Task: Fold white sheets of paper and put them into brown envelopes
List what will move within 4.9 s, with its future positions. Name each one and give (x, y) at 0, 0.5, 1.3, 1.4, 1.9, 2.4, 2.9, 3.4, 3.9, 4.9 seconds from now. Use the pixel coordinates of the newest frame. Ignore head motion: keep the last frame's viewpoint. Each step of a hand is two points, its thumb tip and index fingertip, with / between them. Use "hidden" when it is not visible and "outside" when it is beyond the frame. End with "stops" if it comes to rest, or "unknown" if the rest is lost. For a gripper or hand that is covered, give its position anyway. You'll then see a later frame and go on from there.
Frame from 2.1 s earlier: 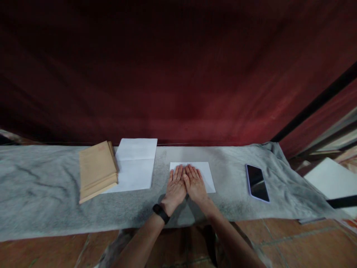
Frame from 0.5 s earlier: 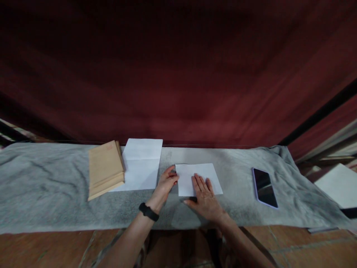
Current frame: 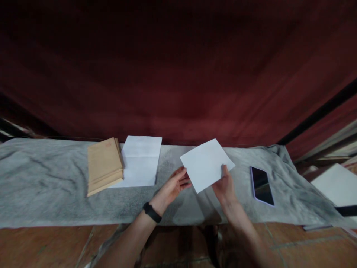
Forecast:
folded white sheet of paper: (207, 164) (191, 178) (190, 182) stops
left hand: (186, 171)/(187, 170) (175, 180)/(175, 164) (191, 188)/(194, 177) (190, 189)/(194, 177) (188, 190)/(193, 177) (191, 188)/(193, 177) (191, 184)/(191, 172) (190, 183)/(191, 172) (187, 181)/(188, 170) (184, 179)/(180, 167)
right hand: (222, 165)/(215, 161) (213, 178)/(214, 173) (205, 179)/(204, 172) (198, 179)/(197, 171) (192, 182)/(190, 173) (193, 180)/(192, 170) (195, 173)/(196, 165) (196, 173)/(195, 166) (191, 180)/(191, 170) (199, 183)/(203, 172)

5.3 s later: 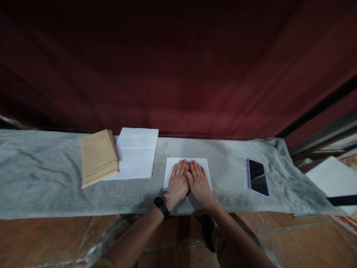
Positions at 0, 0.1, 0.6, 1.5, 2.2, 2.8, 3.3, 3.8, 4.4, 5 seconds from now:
left hand: (187, 176)/(189, 164) (187, 176)/(189, 165) (185, 176)/(187, 164) (180, 173)/(178, 161) (181, 173)/(178, 162) (188, 175)/(186, 162) (188, 175)/(187, 163) (184, 173)/(181, 162) (183, 173)/(180, 161) (185, 174)/(187, 163)
right hand: (189, 175)/(190, 164) (189, 175)/(189, 164) (190, 176)/(191, 165) (200, 176)/(204, 165) (188, 176)/(189, 164) (192, 176)/(191, 165) (192, 176)/(193, 165) (197, 176)/(200, 164) (201, 172)/(205, 161) (187, 171)/(188, 162)

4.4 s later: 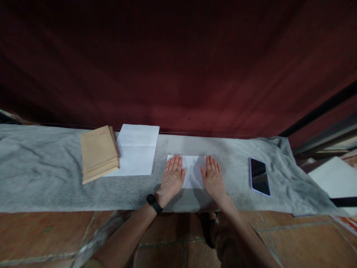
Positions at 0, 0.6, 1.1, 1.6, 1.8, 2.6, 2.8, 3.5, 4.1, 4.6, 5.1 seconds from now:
left hand: (183, 170)/(181, 158) (186, 171)/(187, 160) (184, 170)/(184, 159) (179, 168)/(177, 157) (177, 166)/(173, 156) (185, 169)/(185, 158) (185, 170)/(183, 159) (186, 177)/(186, 165) (197, 202)/(196, 182) (186, 180)/(190, 179) (189, 174)/(189, 165)
right hand: (202, 170)/(206, 159) (188, 169)/(189, 160) (192, 171)/(194, 160) (197, 171)/(201, 160) (201, 170)/(207, 160) (189, 168)/(191, 158) (193, 169)/(196, 158) (194, 172)/(196, 160) (189, 169)/(187, 160) (189, 172)/(187, 162) (185, 185)/(184, 173)

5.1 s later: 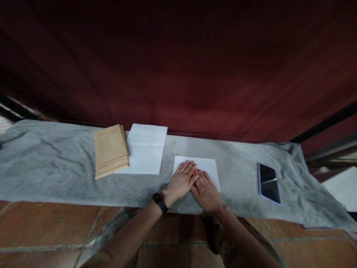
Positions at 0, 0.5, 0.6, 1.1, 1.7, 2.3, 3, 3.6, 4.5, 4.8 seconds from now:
left hand: (197, 176)/(197, 166) (196, 175)/(197, 165) (196, 176)/(197, 166) (197, 177)/(198, 166) (188, 171)/(184, 159) (187, 169)/(183, 157) (182, 163)/(182, 158) (183, 168)/(185, 164) (189, 180)/(186, 164) (196, 211)/(204, 193)
right hand: (192, 186)/(191, 174) (191, 197)/(185, 193) (197, 187)/(191, 182) (199, 174)/(198, 163) (213, 170)/(216, 162) (217, 167)/(216, 170) (195, 191)/(188, 189) (202, 181)/(194, 180) (204, 171)/(206, 160) (205, 172)/(205, 162)

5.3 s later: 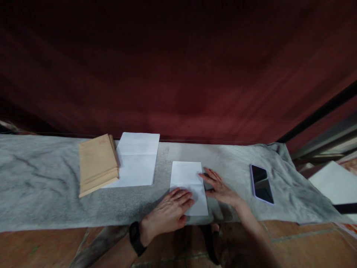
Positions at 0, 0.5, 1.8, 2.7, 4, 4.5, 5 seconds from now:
folded white sheet of paper: (187, 186) (187, 176) stops
left hand: (186, 218)/(196, 204) (180, 184)/(185, 176) (176, 182)/(177, 185) (174, 177)/(172, 182) (173, 172)/(171, 172) (174, 172)/(171, 170) (191, 181)/(188, 169)
right hand: (208, 192)/(199, 176) (204, 184)/(201, 189) (204, 187)/(202, 191) (201, 180)/(202, 186) (190, 181)/(192, 170) (187, 183)/(191, 171) (192, 183)/(191, 171)

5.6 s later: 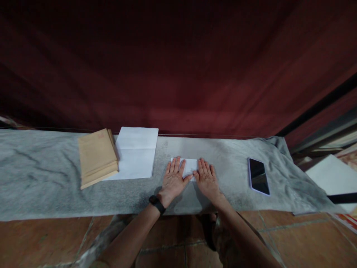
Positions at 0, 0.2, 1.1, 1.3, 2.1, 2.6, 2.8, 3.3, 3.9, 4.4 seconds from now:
folded white sheet of paper: (186, 170) (186, 169) (185, 169) (185, 170) (186, 169) (185, 169) (186, 169) (187, 171) (186, 168) (176, 155)
left hand: (190, 176)/(184, 162) (190, 176)/(184, 161) (176, 167)/(171, 156) (181, 169)/(179, 158) (187, 179)/(185, 165) (184, 175)/(185, 164) (185, 175)/(182, 162) (186, 174)/(179, 161) (194, 179)/(185, 162) (170, 155)/(176, 154)
right hand: (196, 173)/(199, 162) (197, 173)/(201, 162) (195, 176)/(198, 164) (195, 176)/(198, 164) (201, 171)/(202, 161) (188, 176)/(189, 164) (191, 175)/(195, 163) (199, 169)/(200, 167) (196, 165)/(196, 163) (197, 162)/(193, 161)

